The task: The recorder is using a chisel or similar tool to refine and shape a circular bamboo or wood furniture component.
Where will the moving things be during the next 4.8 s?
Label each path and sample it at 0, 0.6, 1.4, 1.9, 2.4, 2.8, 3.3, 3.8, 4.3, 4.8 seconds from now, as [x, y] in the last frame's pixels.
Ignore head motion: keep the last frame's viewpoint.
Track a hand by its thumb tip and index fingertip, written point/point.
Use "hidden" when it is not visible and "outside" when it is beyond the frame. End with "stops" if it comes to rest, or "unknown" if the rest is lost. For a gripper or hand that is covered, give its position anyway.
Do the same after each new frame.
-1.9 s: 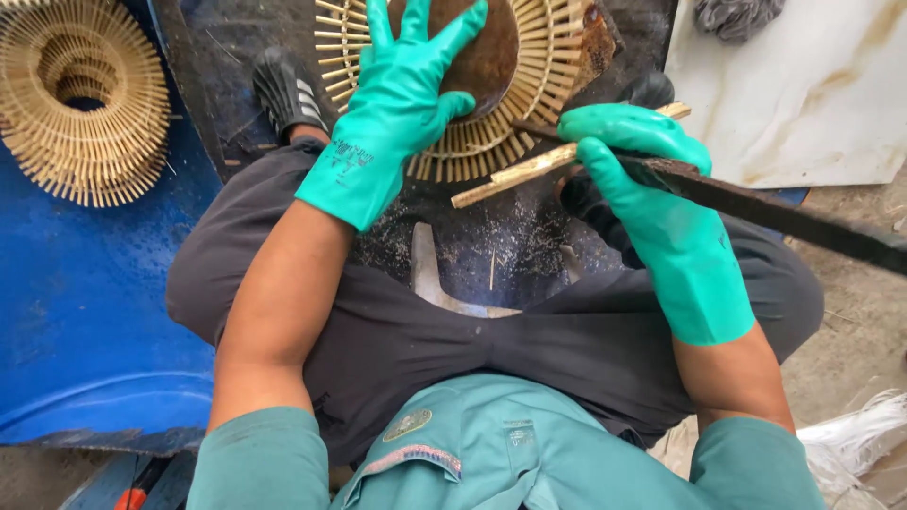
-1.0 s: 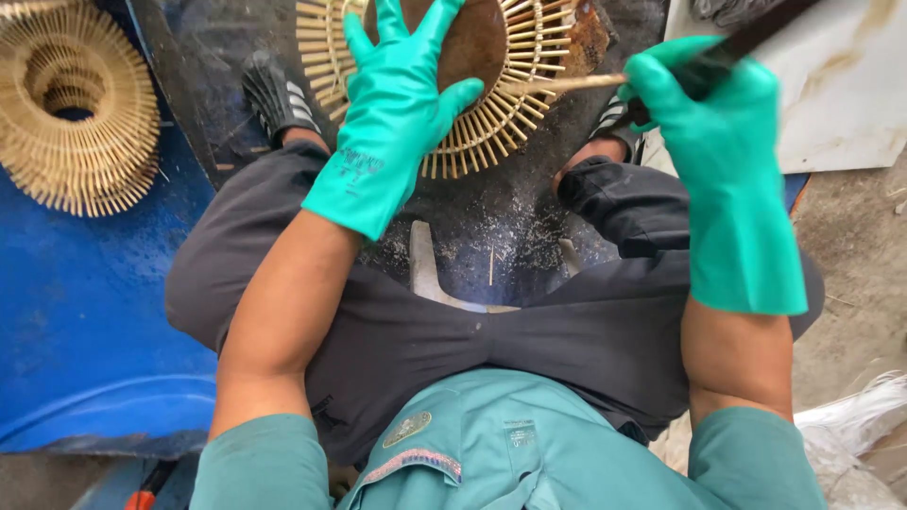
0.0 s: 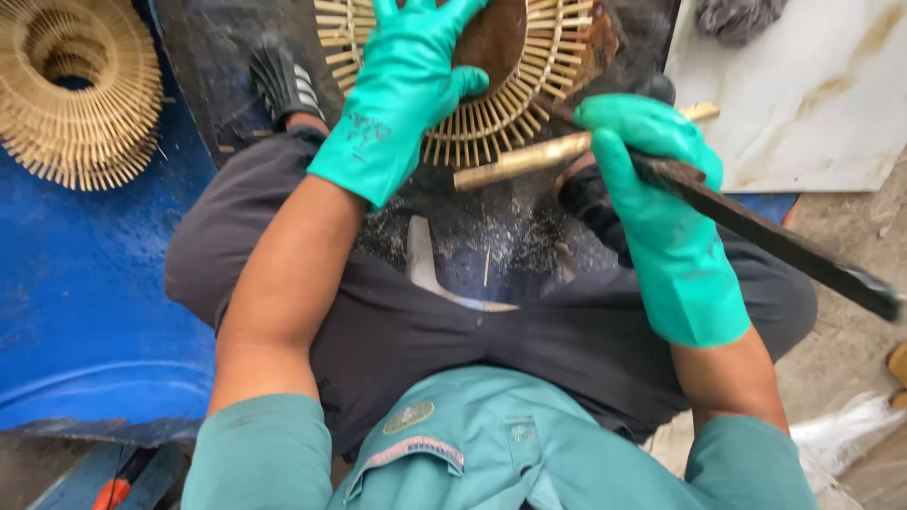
long dark metal blade tool: [709, 201] [710, 221] [701, 73] [669, 71] [666, 69] [670, 60] [608, 197] [594, 193] [680, 97] [662, 93]
flat bamboo stick: [584, 144] [585, 176] [632, 75] [614, 77] [618, 69] [622, 60] [567, 189] [562, 187] [627, 86] [617, 89]
left hand: [476, 82]/outside [478, 90]/outside [486, 93]/outside [479, 91]/outside [487, 81]/outside [482, 95]/outside [479, 99]/[491, 0] [479, 101]/[492, 6] [483, 94]/outside [478, 101]/outside
right hand: [604, 143]/[606, 129] [595, 149]/[595, 133] [649, 73]/[664, 82] [627, 73]/[641, 84] [627, 62]/[643, 73] [637, 49]/[654, 61] [604, 165]/[596, 137] [587, 166]/[579, 141] [638, 86]/[739, 37] [624, 88]/[712, 34]

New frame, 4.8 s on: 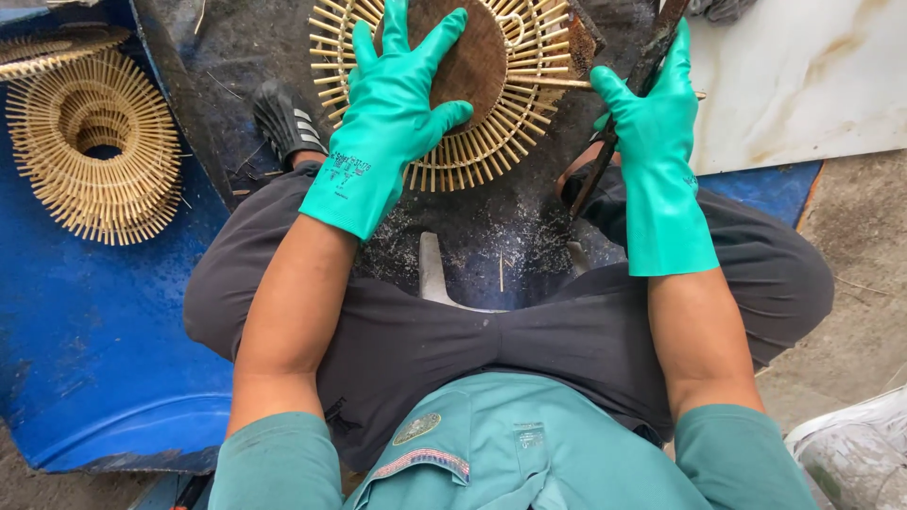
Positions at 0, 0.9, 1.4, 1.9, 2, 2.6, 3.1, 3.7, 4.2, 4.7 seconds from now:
long dark metal blade tool: [641, 82] [637, 98] [570, 233] [698, 97] [677, 77] [635, 71] [630, 65] [579, 223] [651, 66] [650, 60]
flat bamboo stick: [595, 85] [597, 86] [546, 237] [622, 106] [617, 79] [602, 77] [599, 66] [545, 219] [616, 67] [604, 51]
left hand: [457, 118]/[457, 20] [465, 124]/[469, 39] [467, 119]/[468, 31] [464, 121]/[469, 36] [468, 120]/[463, 28] [466, 124]/[472, 33] [469, 123]/[462, 26] stops
right hand: [602, 83]/[683, 17] [607, 79]/[663, 32] [555, 205]/[544, 182] [646, 94]/[667, 80] [632, 70]/[661, 60] [599, 70]/[635, 65] [594, 59]/[630, 49] [562, 195]/[543, 186] [617, 55]/[649, 52] [621, 50]/[647, 42]

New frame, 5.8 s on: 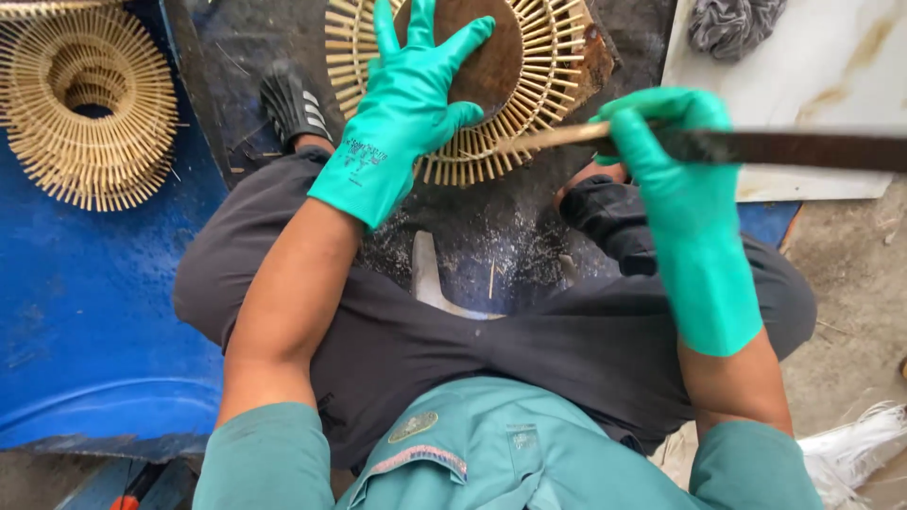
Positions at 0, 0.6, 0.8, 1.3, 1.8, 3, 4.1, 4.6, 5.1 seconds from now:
long dark metal blade tool: [737, 147] [652, 69] [653, 72] [697, 160] [707, 174] [665, 71] [742, 77] [669, 71] [686, 66]
flat bamboo stick: [588, 133] [614, 69] [614, 74] [571, 156] [586, 149] [622, 74] [625, 83] [628, 74] [644, 68]
left hand: [470, 120]/[483, 24] [478, 111]/[478, 9] [475, 113]/[480, 17] [468, 107]/[474, 18] [468, 112]/[479, 21] [486, 113]/[491, 22] [463, 124]/[497, 54] [484, 123]/[494, 29] [472, 129]/[488, 46]
right hand: [618, 113]/[622, 106] [617, 60]/[645, 61] [622, 67]/[649, 69] [596, 125]/[595, 116] [597, 131]/[599, 122] [627, 65]/[648, 68] [664, 69]/[674, 66] [634, 63]/[654, 65] [653, 54]/[675, 58]

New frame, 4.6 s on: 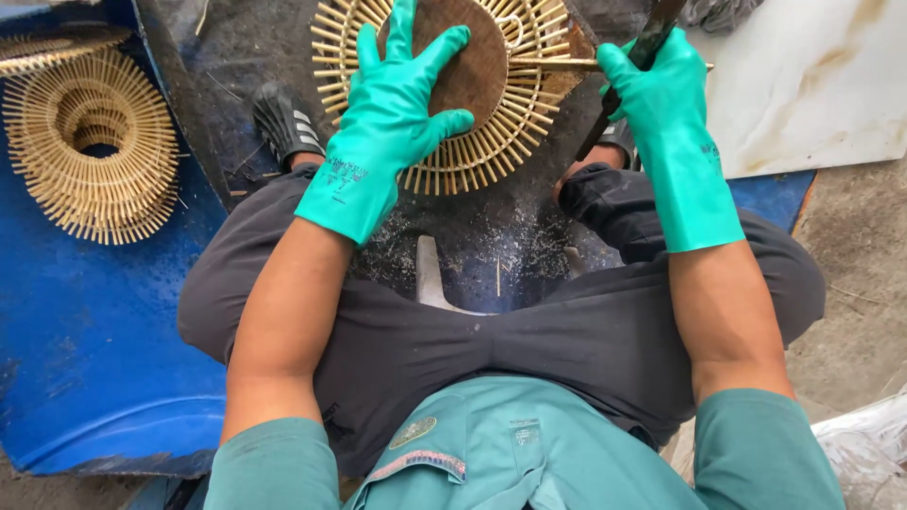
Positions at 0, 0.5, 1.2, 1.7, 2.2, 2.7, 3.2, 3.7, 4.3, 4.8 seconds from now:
round spoked bamboo frame with wooden centre disc: [442, 64] [437, 72] [437, 73] [437, 75] [437, 71] [432, 70] [431, 69] [430, 70] [462, 57] [462, 57]
long dark metal blade tool: [642, 57] [659, 41] [628, 49] [649, 38] [636, 47] [647, 38] [603, 38] [584, 179] [651, 81] [582, 61]
flat bamboo stick: [601, 64] [616, 57] [597, 67] [603, 58] [594, 68] [599, 57] [596, 48] [564, 184] [607, 34] [585, 25]
grey plastic stool: [432, 295] [432, 295] [432, 295] [432, 295] [432, 295] [432, 295] [432, 295] [432, 295] [432, 295] [443, 265]
left hand: [461, 126]/[460, 34] [451, 133]/[456, 51] [456, 128]/[457, 31] [460, 129]/[448, 35] [447, 131]/[462, 38] [454, 121]/[446, 26] [448, 129]/[457, 37] [447, 133]/[457, 45] [490, 182]/[488, 135] [508, 324]/[510, 320]
right hand: [605, 52]/[627, 52] [622, 41]/[646, 43] [599, 51]/[622, 52] [610, 44]/[629, 44] [598, 54]/[620, 55] [602, 45]/[617, 45] [598, 36]/[610, 43] [585, 140]/[572, 139] [636, 49]/[635, 60] [567, 74]/[573, 68]

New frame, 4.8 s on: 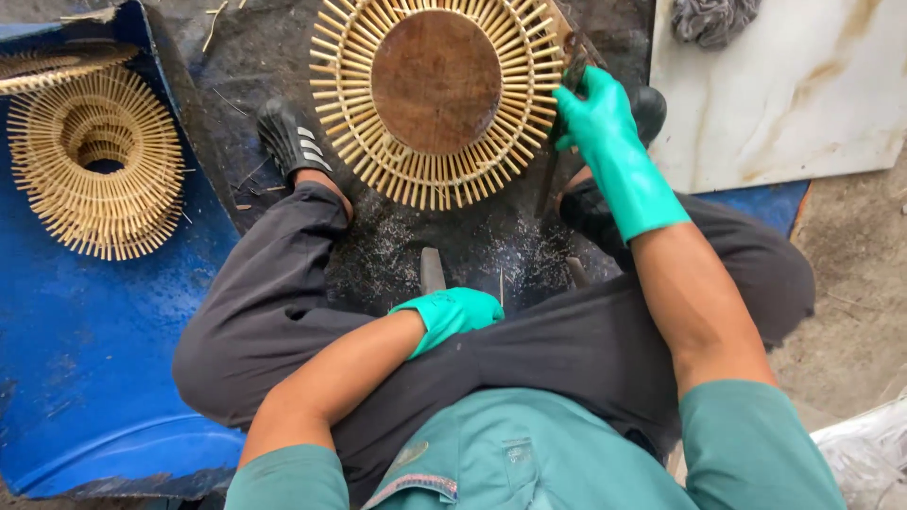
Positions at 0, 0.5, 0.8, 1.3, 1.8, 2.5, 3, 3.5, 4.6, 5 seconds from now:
round spoked bamboo frame with wooden centre disc: [437, 82] [437, 82] [437, 82] [437, 82] [464, 63] [692, 64] [672, 34] [462, 29] [453, 55] [448, 58]
long dark metal blade tool: [567, 106] outside [629, 34] [631, 456] [631, 456] hidden hidden [628, 21] hidden hidden
flat bamboo stick: [574, 40] [597, 64] [597, 64] [597, 64] [597, 64] [597, 64] [597, 64] [597, 64] [891, 74] [717, 78]
grey plastic stool: [434, 276] [509, 304] [514, 303] [413, 261] stops
left hand: [498, 335]/[500, 330] [491, 304]/[484, 308] [478, 299]/[476, 299] [409, 212]/[391, 212] [366, 93]/[375, 95] [690, 181]/[708, 132] [686, 53]/[703, 3] [476, 47]/[466, 18] [484, 95]/[468, 4] [462, 83]/[443, 36]
right hand: [556, 93]/[562, 86] [601, 45]/[583, 60] [589, 104]/[599, 98] [628, 89]/[646, 61] [462, 142]/[485, 77] [683, 16]/outside [687, 49]/[675, 20] [560, 116]/[578, 118] [825, 259]/[780, 182] [742, 222]/[724, 164]

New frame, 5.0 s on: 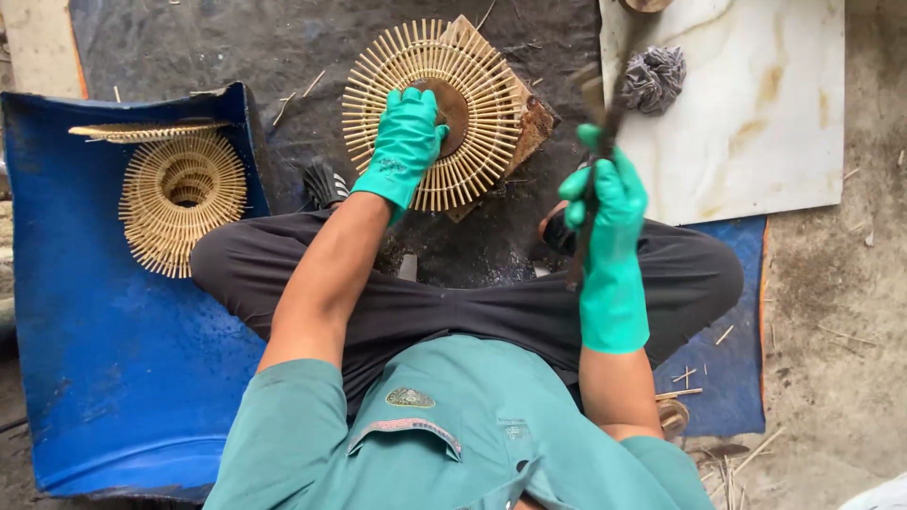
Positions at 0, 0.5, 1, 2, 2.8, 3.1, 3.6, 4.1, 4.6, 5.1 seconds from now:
long dark metal blade tool: [602, 149] [564, 159] [556, 180] [530, 194] [532, 196] [531, 193] [535, 194] [538, 196] [535, 197] [538, 203]
flat bamboo stick: [595, 96] [637, 124] stops
left hand: [444, 131]/[429, 101] [459, 138]/[440, 96] [473, 148]/[450, 80] [465, 155]/[467, 92] [460, 160]/[458, 83] [464, 152]/[463, 82] [459, 155]/[469, 90] [465, 152]/[456, 80] [466, 149]/[462, 82] [463, 150]/[465, 86]
right hand: [608, 161]/[596, 133] [561, 159]/[540, 156] [586, 177]/[565, 175] [554, 193]/[535, 199] stops

